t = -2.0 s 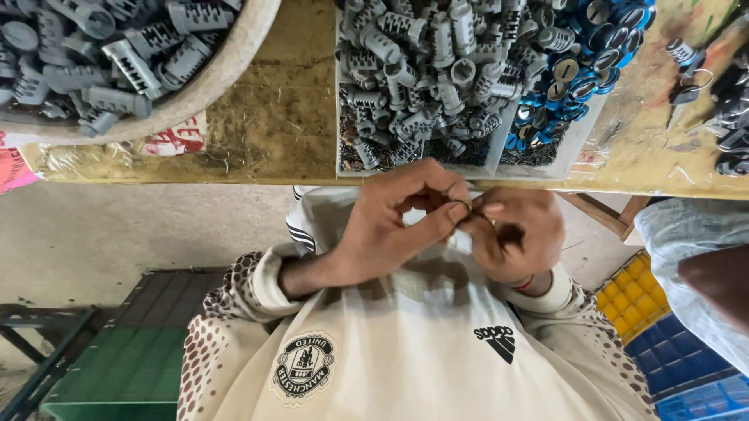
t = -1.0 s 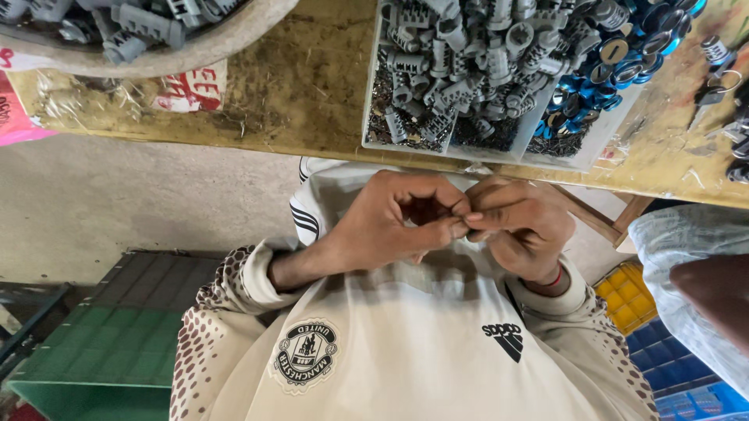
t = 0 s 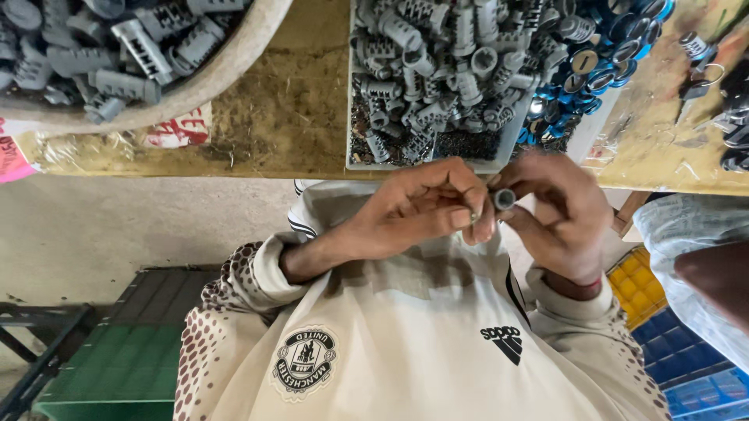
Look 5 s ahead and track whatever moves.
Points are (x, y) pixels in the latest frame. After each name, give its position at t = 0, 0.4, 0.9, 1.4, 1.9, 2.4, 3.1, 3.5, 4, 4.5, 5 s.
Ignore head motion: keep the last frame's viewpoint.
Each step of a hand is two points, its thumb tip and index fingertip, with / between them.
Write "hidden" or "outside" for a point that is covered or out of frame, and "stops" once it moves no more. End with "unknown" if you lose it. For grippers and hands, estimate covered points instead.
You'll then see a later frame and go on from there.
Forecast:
key ring with black keys and blue-capped lock cylinder: (695, 77) (695, 77) (695, 77) (695, 77) (695, 77) (695, 77) (695, 77) (695, 77) (695, 77) (583, 224) (500, 192)
grey slotted lock barrel: (503, 200) (491, 188) (479, 181) (483, 197) (473, 206) (481, 214) (492, 216) (497, 202) (498, 244) (513, 214) hidden
blue metal lock cap: hidden hidden hidden hidden hidden hidden hidden (504, 202) (506, 252) (523, 218) (512, 230)
tiny metal shutter with spring: (474, 216) (482, 189) hidden hidden hidden hidden hidden hidden hidden hidden hidden
left hand: (468, 224)/(476, 217) (478, 194)/(467, 193) (471, 186)/(462, 180) (467, 194)/(467, 188) (463, 204)/(457, 204) (462, 226)/(475, 199) (473, 225)/(498, 217) (483, 214)/(483, 213) (498, 251)/(514, 233) (513, 228)/(528, 200) (504, 255)/(505, 226)
right hand: (501, 205)/(518, 168) (497, 171)/(499, 163) (490, 176)/(482, 165) (483, 193)/(497, 180) (486, 196)/(489, 194) (463, 215)/(500, 197) (576, 135)/(582, 124) (518, 212)/(515, 195) (579, 166)/(598, 147) (599, 169)/(575, 192) (503, 262)/(529, 206)

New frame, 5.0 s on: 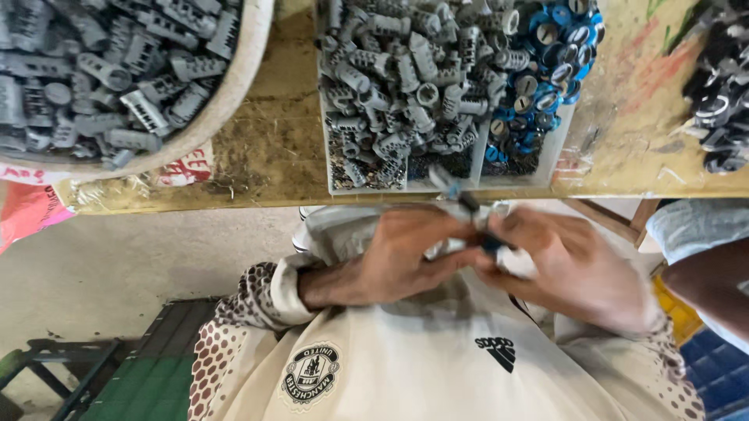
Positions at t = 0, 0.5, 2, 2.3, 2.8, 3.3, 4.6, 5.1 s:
tiny metal shutter with spring: hidden hidden hidden (460, 212) (455, 211) (442, 215) (469, 223) (464, 198)
left hand: (476, 265)/(476, 237) (331, 205)/(344, 171) (355, 210)/(369, 185) (443, 215)/(453, 200) (444, 219)/(446, 191) (430, 221)/(434, 205) (458, 229)/(464, 216) (450, 202)/(461, 192)
right hand: (477, 272)/(491, 217) (475, 191)/(475, 174) (470, 187)/(474, 178) (473, 213)/(466, 208) (463, 207)/(467, 199) (446, 211)/(445, 182) (525, 170)/(528, 157) (466, 206)/(483, 199)

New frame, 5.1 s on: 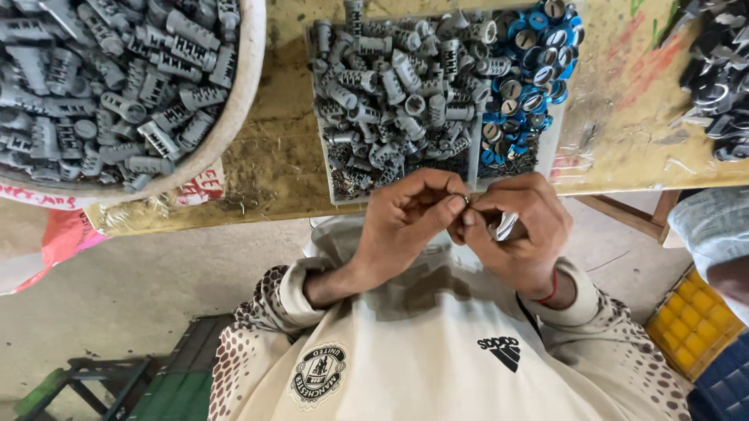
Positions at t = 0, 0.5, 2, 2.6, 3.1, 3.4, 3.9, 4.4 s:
grey slotted lock barrel: hidden hidden hidden hidden (454, 220) (451, 229) (444, 230) (441, 231)
tiny metal shutter with spring: (467, 200) (459, 209) (443, 247) (445, 267) (436, 264) (437, 231) hidden hidden
left hand: (453, 205)/(464, 195) (445, 212)/(452, 201) (428, 252)/(432, 246) (436, 273)/(441, 263) (429, 271)/(437, 258) (429, 239)/(425, 235) (431, 241)/(422, 240) (431, 233)/(421, 234)
right hand: (469, 208)/(485, 200) (465, 214)/(471, 204) (452, 244)/(458, 231) (447, 228)/(444, 206) (451, 230)/(449, 191) (455, 220)/(445, 210) (458, 217)/(446, 214) (461, 227)/(452, 224)

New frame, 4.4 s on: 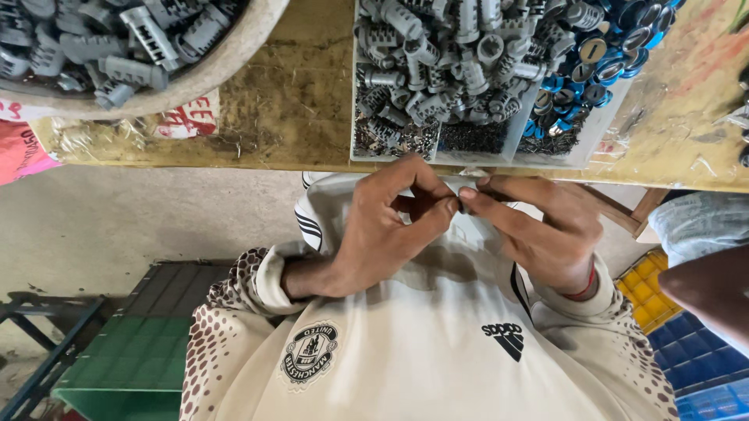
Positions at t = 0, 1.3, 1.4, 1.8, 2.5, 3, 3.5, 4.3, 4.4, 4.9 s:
grey slotted lock barrel: (461, 205) hidden hidden hidden (520, 202) hidden hidden hidden hidden hidden
blue metal lock cap: hidden hidden hidden (585, 142) (521, 206) (497, 219) (518, 238) (529, 214) (523, 207) (506, 212)
black-headed key: hidden hidden hidden hidden hidden hidden hidden outside (704, 154) (519, 207)
left hand: (451, 205)/(440, 205) (466, 238)/(488, 231) (470, 240)/(486, 233) (472, 240)/(487, 235) (484, 217)/(487, 214) (480, 236)/(501, 228) (486, 237)/(501, 221) (498, 226)/(514, 199) (492, 215)/(515, 194) (469, 218)/(493, 197)
right hand: (481, 202)/(477, 198) (562, 140)/(576, 126) (571, 135)/(586, 128) (597, 137)/(607, 133) (529, 208)/(526, 196) (493, 230)/(506, 198) (661, 128)/(646, 127) (697, 101)/(734, 84) (688, 149)/(702, 139) (520, 213)/(539, 202)

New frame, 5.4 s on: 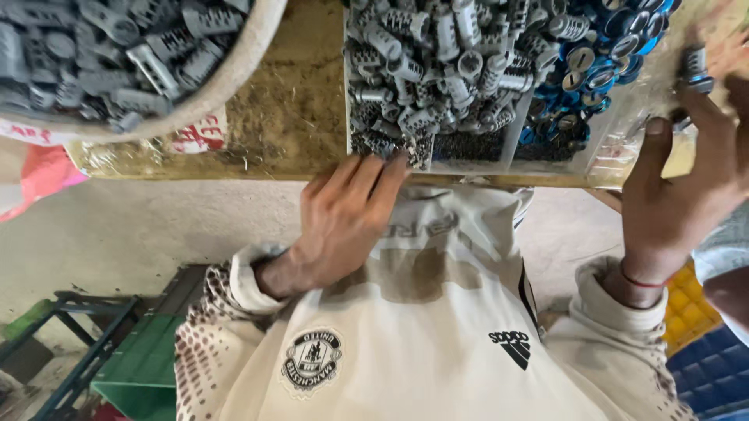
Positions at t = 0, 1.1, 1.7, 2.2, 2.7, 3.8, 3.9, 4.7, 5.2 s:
tiny metal shutter with spring: hidden (493, 191) (488, 199) (476, 225) (480, 231) (496, 207) (490, 207) (509, 223) (480, 226)
left hand: (396, 181)/(396, 157) (476, 191)/(484, 176) (473, 202)/(480, 178) (468, 227)/(477, 214) (471, 235)/(477, 221) (489, 211)/(495, 200) (483, 211)/(487, 200) (495, 225)/(499, 213) (468, 229)/(475, 225)
right hand: (668, 143)/(670, 124) (511, 187)/(500, 188) (502, 199)/(511, 188) (546, 173)/(560, 169) (580, 164)/(584, 156) (542, 208)/(550, 198) (571, 184)/(574, 177) (509, 233)/(521, 218) (499, 226)/(494, 222)

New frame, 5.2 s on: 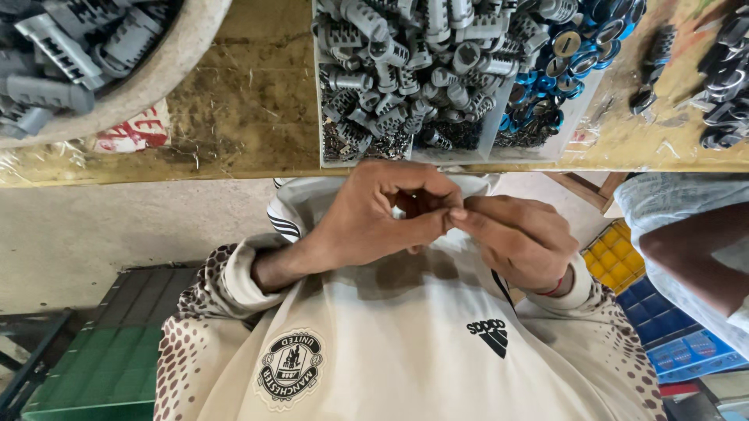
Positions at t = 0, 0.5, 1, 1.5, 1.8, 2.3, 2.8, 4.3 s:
grey slotted lock barrel: hidden hidden (482, 179) (469, 186) (462, 189) (454, 214) (464, 215) (478, 211)
blue metal lock cap: hidden hidden hidden hidden hidden hidden (557, 140) (485, 214)
tiny metal shutter with spring: (454, 214) (454, 250) (462, 209) (459, 194) hidden hidden hidden hidden
left hand: (443, 219)/(450, 214) (440, 255)/(445, 248) (453, 214)/(459, 202) (452, 205)/(442, 201) (450, 193)/(444, 190) (436, 234)/(474, 213) (435, 238)/(483, 216) (487, 229)/(496, 187)
right hand: (471, 212)/(467, 210) (462, 167)/(456, 152) (484, 183)/(492, 150) (479, 174)/(468, 169) (480, 186)/(472, 178) (511, 145)/(520, 130) (568, 142)/(588, 134) (485, 211)/(493, 181)

